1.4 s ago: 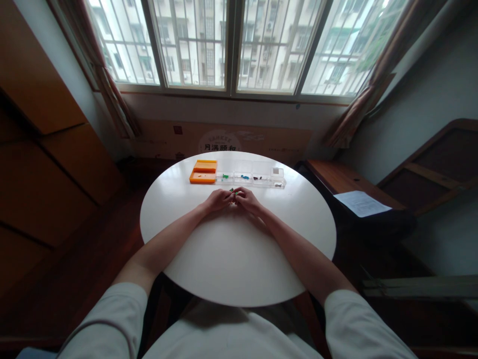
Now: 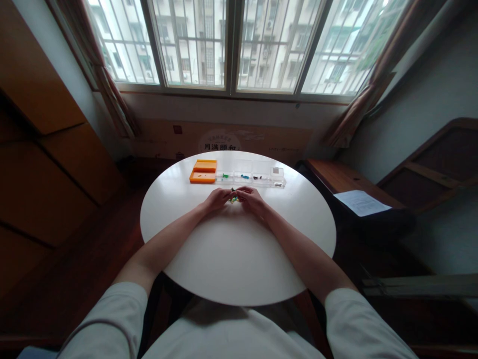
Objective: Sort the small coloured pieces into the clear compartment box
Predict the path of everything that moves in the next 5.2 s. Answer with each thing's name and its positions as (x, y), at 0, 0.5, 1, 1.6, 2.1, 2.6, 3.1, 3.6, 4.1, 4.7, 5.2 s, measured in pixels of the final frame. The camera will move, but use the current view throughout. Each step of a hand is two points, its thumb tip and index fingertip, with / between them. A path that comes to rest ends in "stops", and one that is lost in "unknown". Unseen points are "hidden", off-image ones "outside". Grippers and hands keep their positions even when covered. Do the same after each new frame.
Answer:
small bunch of tiny dark pieces: (237, 192) (274, 178) (274, 181) (278, 184) stops
right hand: (238, 192)/(237, 191) (273, 174)/(274, 174) (271, 179)/(272, 178) (241, 193)/(241, 192) (241, 197)/(242, 196) (241, 197)/(242, 196) (239, 192)/(240, 191) stops

